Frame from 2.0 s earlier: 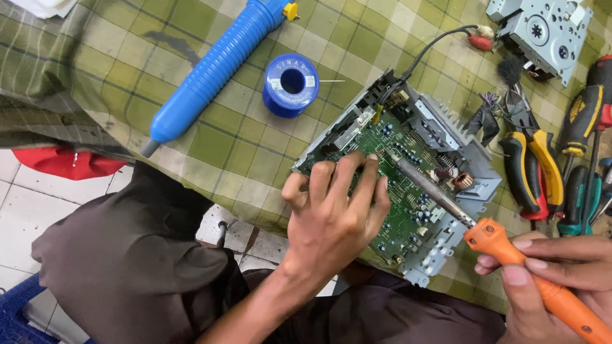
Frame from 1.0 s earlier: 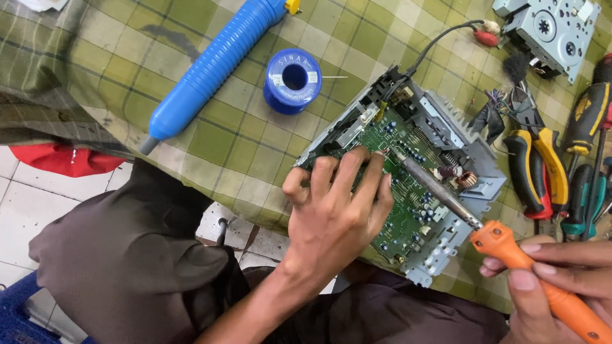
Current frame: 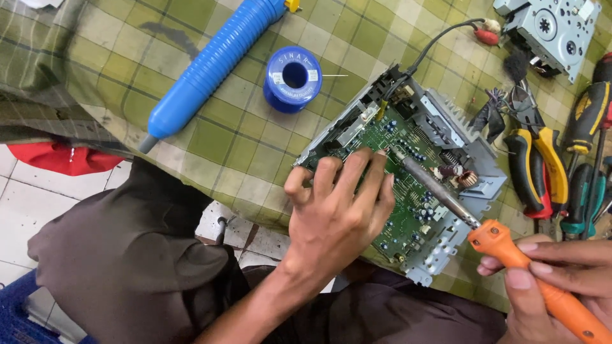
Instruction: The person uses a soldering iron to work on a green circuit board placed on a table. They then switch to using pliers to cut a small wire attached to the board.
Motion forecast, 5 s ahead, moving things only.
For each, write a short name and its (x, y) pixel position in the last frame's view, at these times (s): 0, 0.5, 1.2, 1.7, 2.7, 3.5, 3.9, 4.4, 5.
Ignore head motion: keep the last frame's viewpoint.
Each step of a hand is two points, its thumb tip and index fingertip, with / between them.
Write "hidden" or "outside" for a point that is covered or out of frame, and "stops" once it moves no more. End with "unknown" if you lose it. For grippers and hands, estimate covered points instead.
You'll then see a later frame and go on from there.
orange-handled soldering iron: (494, 240) (496, 241) (493, 243) (493, 242) (551, 248) (596, 256) (595, 257) (590, 257) (588, 255)
left hand: (389, 172)/(381, 158) (389, 171)/(379, 157) (388, 173)/(377, 160) (387, 170)/(378, 159) (388, 171)/(378, 161) (390, 169)/(383, 161) (392, 173)/(378, 157) (383, 167)/(378, 158) (374, 172)/(375, 160)
right hand: (518, 254)/(521, 255) (521, 256)/(533, 257) (517, 257)/(532, 255) (519, 258)/(533, 261) (581, 289)/(588, 265) outside/(591, 260) outside/(592, 263) outside/(598, 266) outside

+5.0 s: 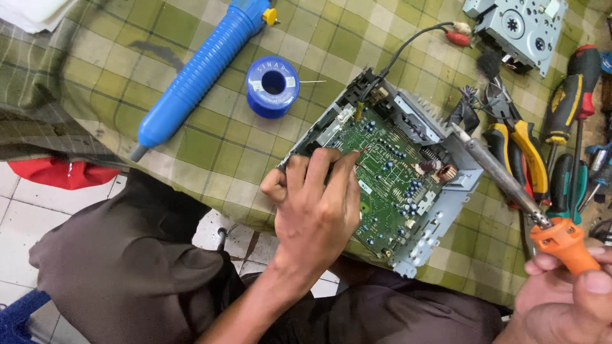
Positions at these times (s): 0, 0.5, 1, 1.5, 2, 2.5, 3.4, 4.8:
orange-handled soldering iron: (559, 239) (572, 241) outside outside outside outside stops
open car stereo chassis with green circuit board: (384, 174) (384, 174) (384, 174) (384, 174) (384, 174) (392, 171) (413, 164) (398, 163)
left hand: (352, 170)/(352, 159) (367, 171)/(359, 161) (385, 212)/(379, 196) (394, 156)/(390, 127) (325, 165)/(315, 127) (329, 181)/(292, 124) (401, 140)/(392, 90) (503, 85)/(527, 86)
right hand: (592, 277)/(591, 255) outside/(611, 270) outside outside outside (464, 194)/(480, 227) (515, 80)/(512, 49) (567, 82)/(556, 85)

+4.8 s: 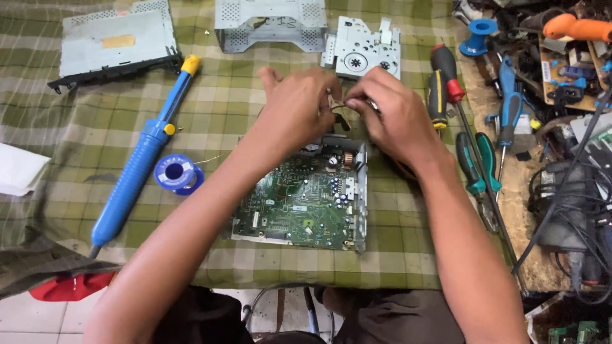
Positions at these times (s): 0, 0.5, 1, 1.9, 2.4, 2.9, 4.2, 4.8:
yellow and black cutting pliers: (379, 142) (379, 142) (375, 133) (356, 102) (346, 103) (352, 106) (352, 107) (366, 91)
left hand: (319, 115)/(335, 110) (299, 106)/(312, 114) (316, 94)/(316, 112) (307, 80)/(305, 91) (311, 79)/(309, 84) (317, 81)/(309, 90) (317, 84)/(312, 87) (301, 48)/(298, 61)
right hand: (348, 100)/(350, 103) (385, 95)/(388, 84) (370, 173)/(396, 139) (356, 121)/(382, 121) (346, 120)/(370, 121) (355, 121)/(378, 122) (360, 122)/(359, 100) (365, 106)/(373, 82)

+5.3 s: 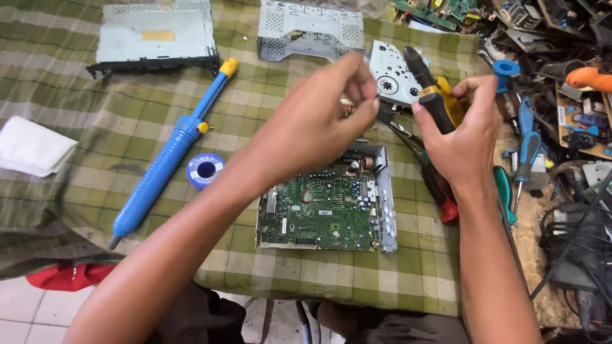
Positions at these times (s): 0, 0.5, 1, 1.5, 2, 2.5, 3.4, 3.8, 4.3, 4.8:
yellow and black cutting pliers: (433, 93) (431, 99) (421, 109) (348, 166) (340, 177) (336, 182) (338, 184) (345, 172) (339, 180) (333, 181)
short piece of black wire: (371, 98) (328, 159) (281, 171) (271, 167) (276, 175) (274, 180) (270, 177) stops
left hand: (372, 110)/(371, 108) (326, 172)/(330, 167) (274, 186)/(289, 171) (261, 181)/(275, 171) (268, 186)/(275, 175) (269, 192)/(271, 180) (265, 186)/(267, 179) (261, 189)/(268, 182) (250, 186)/(266, 182) (252, 185)/(264, 186)
right hand: (417, 105)/(456, 95) (411, 106)/(436, 107) (402, 115)/(429, 117) (339, 184)/(365, 177) (327, 190)/(354, 189) (325, 192)/(354, 193) (325, 194)/(334, 158) (330, 189)/(354, 145) (323, 187)/(357, 192) (319, 189)/(350, 193)

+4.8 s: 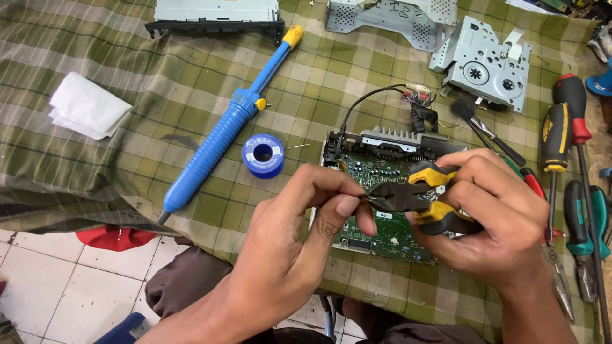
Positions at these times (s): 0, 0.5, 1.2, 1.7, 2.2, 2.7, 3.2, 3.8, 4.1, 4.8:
short piece of black wire: (364, 196) (367, 196) (371, 201) (376, 206) (372, 198) stops
left hand: (348, 200)/(355, 199) (353, 200)/(355, 202) (358, 206)/(361, 207) (369, 215)/(370, 211) (363, 210)/(365, 199) (361, 208)/(364, 195) (357, 204)/(365, 196) (362, 206)/(366, 199) stops
right hand: (410, 204)/(447, 213) (409, 202)/(444, 211) (415, 213)/(456, 215) (420, 203)/(460, 213) (416, 202)/(453, 214) (411, 210)/(448, 214) (408, 211)/(445, 215) (418, 209)/(454, 226) (417, 209)/(449, 211) (416, 208)/(451, 218)

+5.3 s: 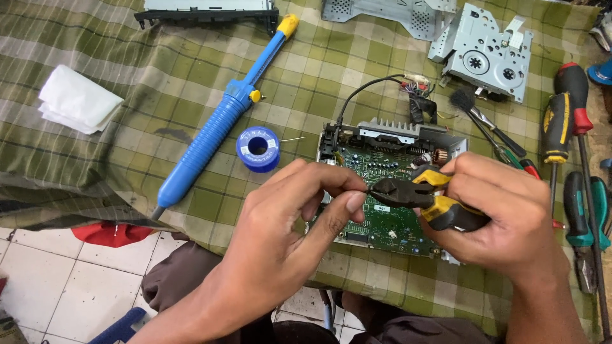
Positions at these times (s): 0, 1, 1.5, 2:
yellow and black cutting pliers: (428, 194) (425, 187) (430, 193) (458, 162)
left hand: (358, 198)/(363, 193) (352, 193)/(361, 191) (353, 199)/(361, 194) (350, 201)/(349, 191)
right hand: (421, 199)/(454, 208) (420, 188)/(446, 199) (412, 201)/(434, 170) (436, 175)/(475, 141)

